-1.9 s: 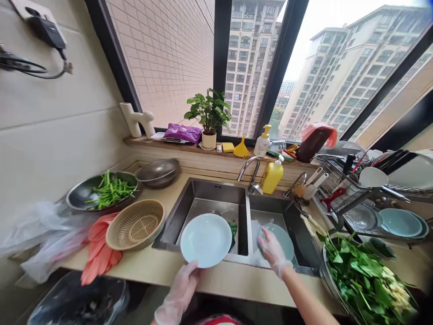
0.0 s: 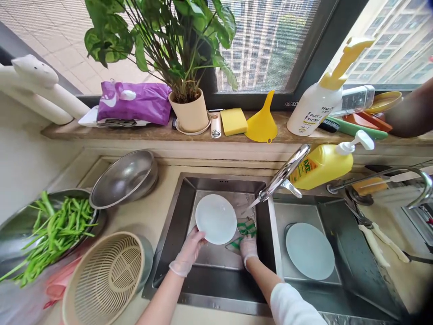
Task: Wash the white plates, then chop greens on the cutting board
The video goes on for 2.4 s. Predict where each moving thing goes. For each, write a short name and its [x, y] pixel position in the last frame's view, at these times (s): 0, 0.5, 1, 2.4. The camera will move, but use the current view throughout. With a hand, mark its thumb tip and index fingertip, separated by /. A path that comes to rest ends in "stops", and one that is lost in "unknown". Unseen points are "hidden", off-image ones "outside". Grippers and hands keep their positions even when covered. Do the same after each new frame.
pale blue-white plate: [216, 218] [233, 220] [253, 228] [254, 233]
green and white striped dishcloth: [243, 234] [245, 226] hidden [240, 220]
left hand: [207, 231]/[207, 223] [229, 230]/[226, 220] [245, 234]/[239, 220] [250, 236]/[243, 226]
right hand: [235, 243]/[238, 237] [253, 223]/[249, 227] unknown

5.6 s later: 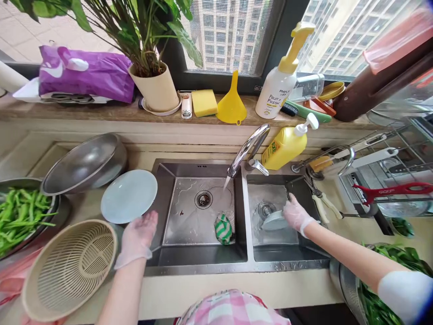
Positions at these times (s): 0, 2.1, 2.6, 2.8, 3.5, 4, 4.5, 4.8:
pale blue-white plate: [277, 220] [236, 198] [224, 192] [221, 190] [221, 200] [224, 201] [228, 208] [225, 201]
green and white striped dishcloth: [223, 228] [223, 228] [223, 228] [220, 227] [220, 194] [223, 199] [221, 195] [217, 211]
left hand: [154, 217]/[153, 208] [230, 191]/[228, 188] unknown
right hand: [291, 211]/[287, 217] [268, 254]/[262, 253] [268, 243]/[263, 238] [227, 229]/[228, 221] [220, 199]/[221, 193] [222, 204]/[219, 200] [224, 186]/[223, 183] [206, 209]/[207, 208]

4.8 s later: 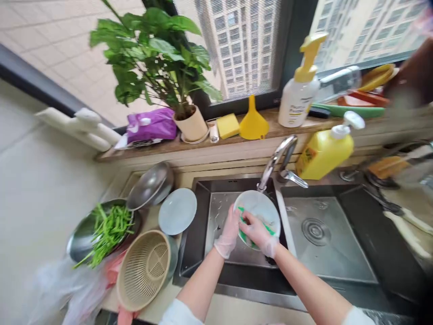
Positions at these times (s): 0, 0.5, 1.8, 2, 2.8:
pale blue-white plate: [257, 218] [257, 223] [254, 213] [253, 228] [248, 208]
green and white striped dishcloth: [252, 227] [251, 209] [254, 215] [249, 200] [256, 224]
left hand: [238, 207]/[239, 202] [238, 210]/[238, 206] [256, 222]/[257, 221] [256, 231]/[255, 226] [256, 215]/[256, 212]
right hand: [239, 225]/[239, 225] [243, 207]/[241, 205] [247, 227]/[240, 217] [249, 210]/[244, 202] [259, 227]/[258, 210]

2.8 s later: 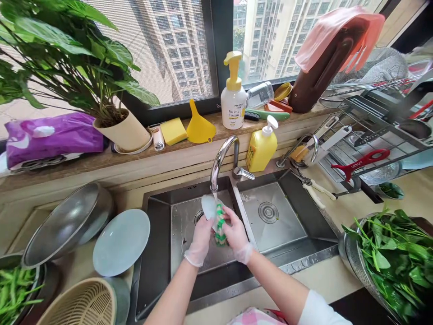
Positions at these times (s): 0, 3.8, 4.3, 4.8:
pale blue-white plate: [210, 210] [215, 213] [215, 217] [215, 220]
green and white striped dishcloth: [220, 224] [245, 219] stops
left hand: [218, 215]/[218, 212] [211, 217]/[215, 219] [210, 220]/[212, 223] [211, 222]/[212, 224]
right hand: [222, 226]/[219, 210] [263, 208]/[266, 205] unknown

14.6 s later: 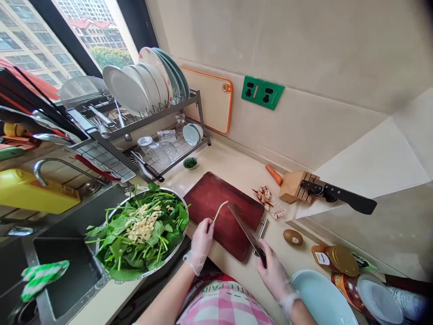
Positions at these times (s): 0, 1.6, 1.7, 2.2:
green onion stalk: [216, 214] [232, 211] [229, 215] [223, 207]
left hand: [214, 224]/[215, 227] [231, 211]/[232, 214] [231, 213]/[231, 215] [226, 204]/[226, 207]

